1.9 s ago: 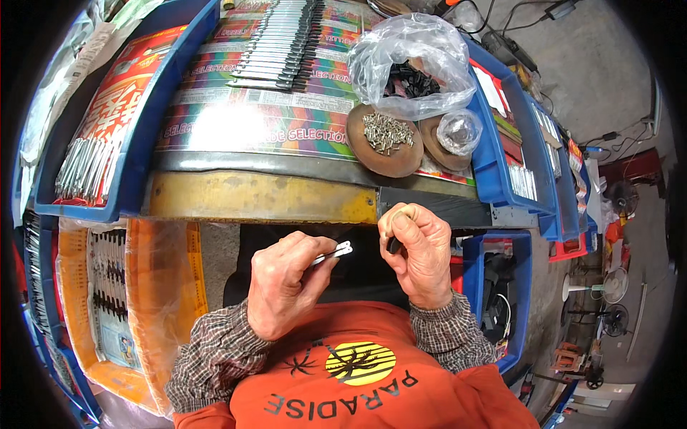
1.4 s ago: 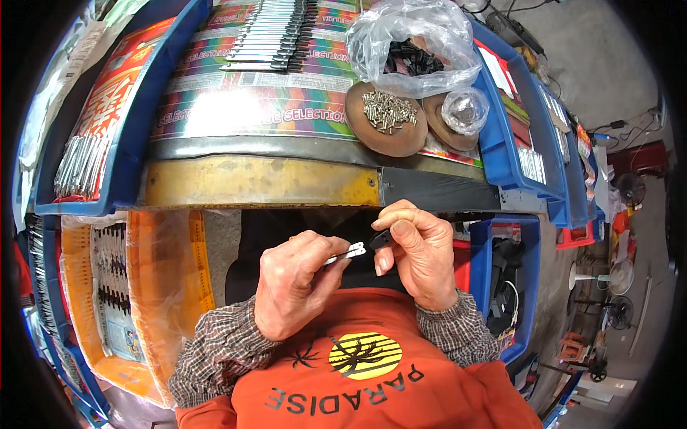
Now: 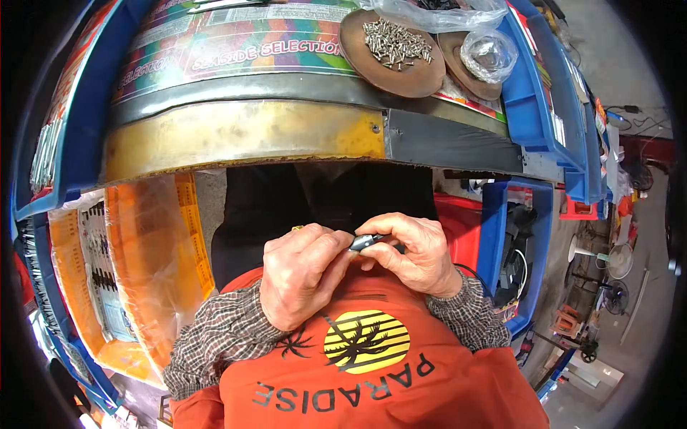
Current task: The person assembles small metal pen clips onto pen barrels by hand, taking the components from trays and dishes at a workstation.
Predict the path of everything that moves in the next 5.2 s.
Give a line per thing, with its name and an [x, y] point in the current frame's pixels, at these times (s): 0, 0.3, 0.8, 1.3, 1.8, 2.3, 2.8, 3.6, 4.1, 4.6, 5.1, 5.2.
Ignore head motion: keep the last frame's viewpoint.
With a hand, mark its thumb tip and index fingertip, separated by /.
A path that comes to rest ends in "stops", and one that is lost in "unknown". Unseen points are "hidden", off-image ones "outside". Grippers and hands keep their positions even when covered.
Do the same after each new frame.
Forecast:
black plastic clip head: [366, 242] [366, 244] [364, 248] [364, 246] [362, 226] [352, 208] [345, 201] [356, 208] [355, 215] [349, 217] [362, 211] [370, 206]
left hand: [346, 251]/[348, 242] [347, 254]/[349, 242] [344, 254]/[345, 244] [344, 255]/[347, 242] [342, 238]/[346, 226] [329, 220]/[332, 207] [322, 213]/[324, 199] [334, 221]/[333, 208] [335, 228]/[339, 213] [331, 227]/[339, 211] [339, 223]/[351, 207] [339, 221]/[352, 202]
right hand: [366, 247]/[361, 231] [367, 249]/[361, 232] [366, 252]/[359, 240] [367, 248]/[361, 234] [390, 217]/[400, 213] [412, 128]/[419, 109] [391, 112]/[403, 74] [371, 194]/[380, 180] [364, 211]/[372, 199] [362, 220]/[364, 202] [366, 220]/[371, 196] [380, 198]/[391, 176]

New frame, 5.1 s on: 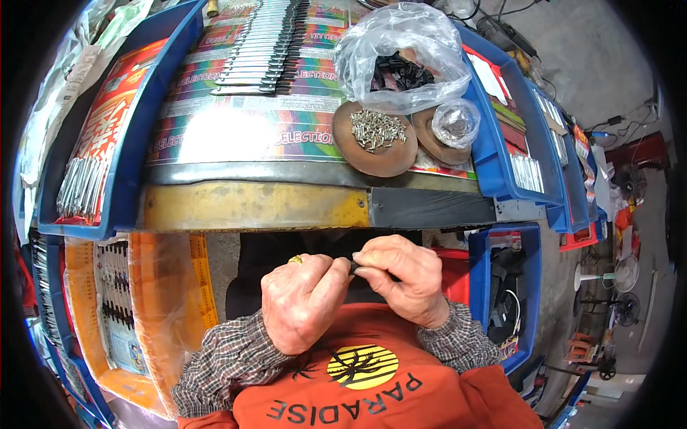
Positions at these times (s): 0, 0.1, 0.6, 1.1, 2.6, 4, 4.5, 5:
black plastic clip head: [353, 267] [360, 263] [341, 249] [343, 247] [356, 267] [339, 266] [336, 259] [258, 123]
left hand: [336, 277]/[344, 264] [335, 275]/[344, 259] [319, 263]/[325, 250] [325, 261]/[327, 246] [339, 280]/[343, 265] [329, 276]/[331, 264] [325, 268]/[328, 257] [239, 135]/[242, 122]
right hand: [357, 273]/[359, 255] [367, 256]/[373, 239] [378, 178]/[394, 143] [390, 181]/[389, 163] [366, 256]/[368, 248] [351, 276]/[348, 258] [353, 274]/[344, 258] [561, 392]/[540, 383]

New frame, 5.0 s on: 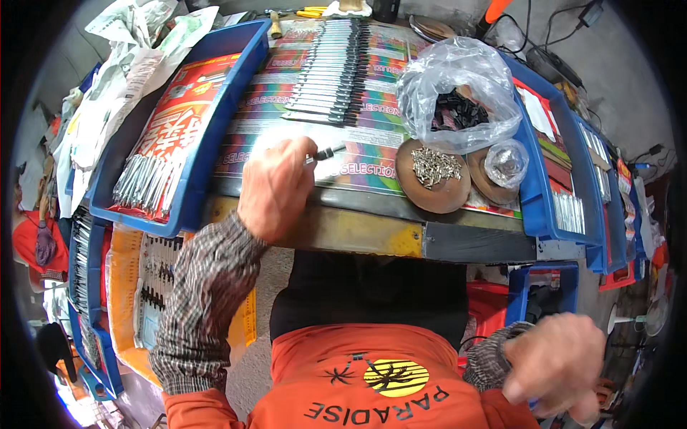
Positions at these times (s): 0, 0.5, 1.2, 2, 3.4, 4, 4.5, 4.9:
pair of silver metal barrels: [309, 160] [307, 145] [303, 127] stops
black plastic clip head: [326, 153] [337, 133] stops
silver metal barrel: hidden hidden hidden hidden hidden [204, 166] [281, 205] [370, 237]
silver metal barrel: hidden hidden hidden hidden hidden [526, 180] [538, 187] [550, 234]
left hand: [307, 162]/[310, 150] [316, 135]/[325, 125] [320, 153]/[328, 145] [192, 173]/[198, 156] [147, 146]/[149, 148] [195, 173]/[200, 166] [274, 210]/[280, 207] [360, 248]/[364, 238]
right hand: [562, 423]/[545, 412] outside outside outside/[480, 412] [530, 189]/[528, 176] [522, 186]/[523, 174] [532, 203]/[539, 205] [539, 239]/[543, 236]

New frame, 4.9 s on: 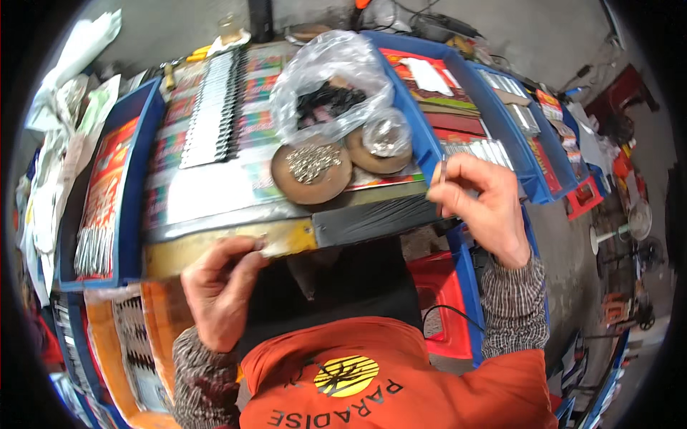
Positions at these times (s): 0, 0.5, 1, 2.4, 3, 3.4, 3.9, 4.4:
silver metal barrel: [261, 243] [309, 276] [317, 279] [321, 267] [299, 258] [289, 254] [287, 262] [311, 275]
silver metal barrel: [442, 182] [336, 276] [323, 281] [325, 268] [301, 261] [291, 257] [290, 265] [314, 279]
black plastic clip head: hidden hidden hidden hidden hidden hidden [323, 151] [332, 259]
left hand: [254, 256]/[256, 246] [309, 277]/[313, 268] [312, 275]/[319, 269] [323, 278]/[319, 264] [298, 266]/[295, 255] [284, 265]/[283, 254] [285, 270]/[281, 259] [306, 288]/[304, 275]
right hand: [429, 191]/[437, 187] [324, 290]/[317, 262] [316, 289]/[304, 251] [324, 266]/[323, 260] [321, 136]/[325, 132] [315, 117]/[325, 113] [323, 156]/[321, 147] [333, 262]/[327, 249]

